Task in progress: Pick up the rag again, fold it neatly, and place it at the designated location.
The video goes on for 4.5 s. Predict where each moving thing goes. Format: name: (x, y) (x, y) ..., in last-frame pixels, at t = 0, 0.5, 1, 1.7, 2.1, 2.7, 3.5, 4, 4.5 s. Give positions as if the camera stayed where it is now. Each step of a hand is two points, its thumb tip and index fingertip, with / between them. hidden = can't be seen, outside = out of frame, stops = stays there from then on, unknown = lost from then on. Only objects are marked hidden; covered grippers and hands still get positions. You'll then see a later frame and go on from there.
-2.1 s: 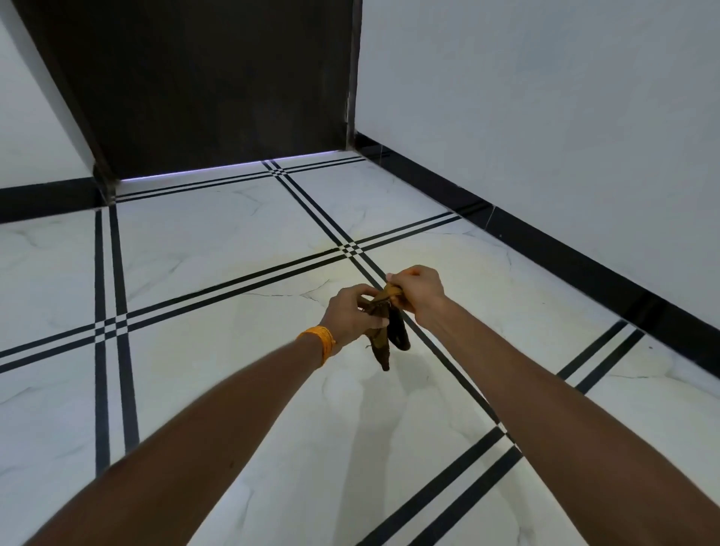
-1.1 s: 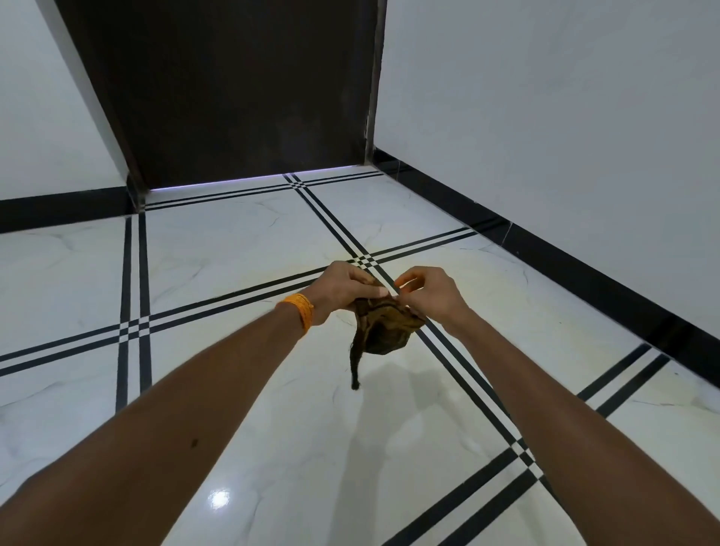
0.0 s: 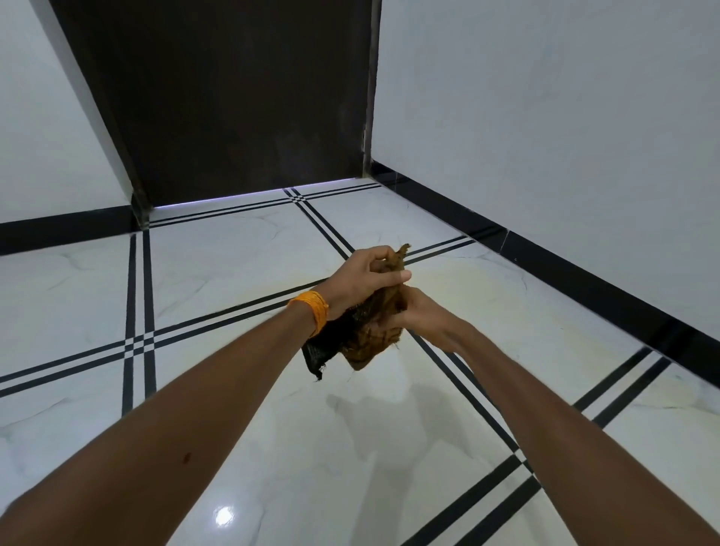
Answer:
brown and black plaid rag: (366, 321) (409, 319) (398, 296) (395, 313) (406, 326) (416, 305) (399, 329) (395, 318) (390, 312)
left hand: (410, 275)/(401, 277) (354, 280)/(355, 285) (378, 284)/(382, 280) (379, 279)/(387, 268) (364, 258)/(372, 243) (390, 271)/(406, 276) (372, 308)/(379, 289) (362, 301)/(364, 284) (373, 264)/(365, 276)
right hand: (376, 327)/(368, 301) (390, 277)/(374, 295) (422, 252)/(398, 260) (419, 295)/(409, 294) (425, 291)/(410, 300) (429, 265)/(407, 265) (429, 305)/(423, 287) (433, 309)/(435, 293) (449, 279)/(437, 287)

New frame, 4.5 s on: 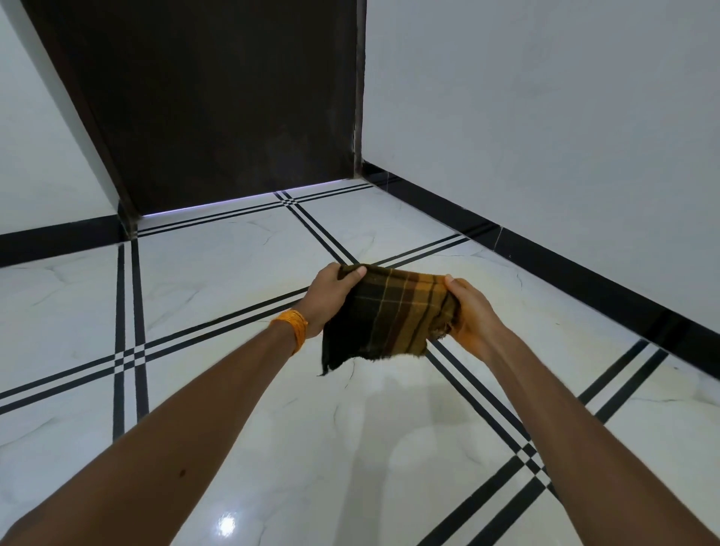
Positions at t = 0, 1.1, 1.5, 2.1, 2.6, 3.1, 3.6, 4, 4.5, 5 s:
brown and black plaid rag: (386, 315) (394, 319) (394, 320) (436, 341) (415, 322) (409, 321) (410, 264) outside hidden hidden
left hand: (366, 267)/(359, 279) (363, 315)/(370, 294) (365, 299)/(364, 290) (393, 333)/(408, 304) (428, 322)/(431, 315) (422, 295)/(421, 288) (406, 230)/(413, 236) outside unknown
right hand: (445, 279)/(433, 288) (425, 317)/(424, 292) (427, 311)/(427, 306) (397, 303)/(398, 301) (396, 273)/(401, 254) (429, 281)/(399, 298) (417, 236)/(410, 227) outside unknown

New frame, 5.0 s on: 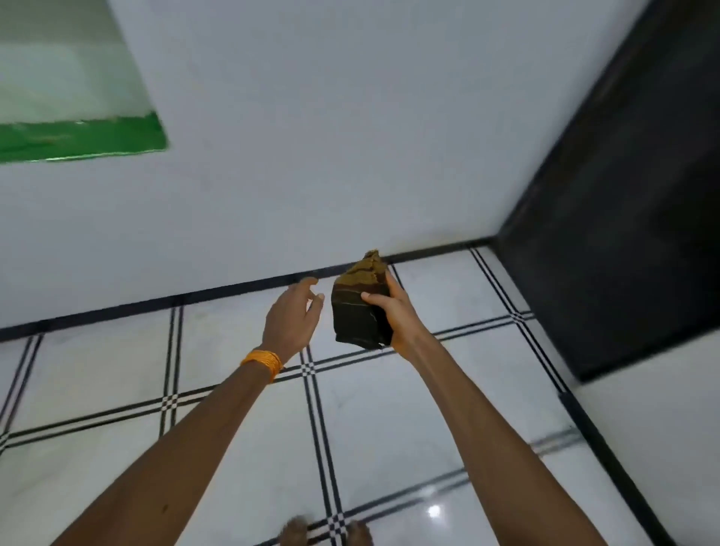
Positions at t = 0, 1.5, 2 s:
brown and black plaid rag: (361, 303) outside outside
left hand: (320, 294)/(315, 282) outside outside
right hand: (361, 297)/(363, 272) outside outside

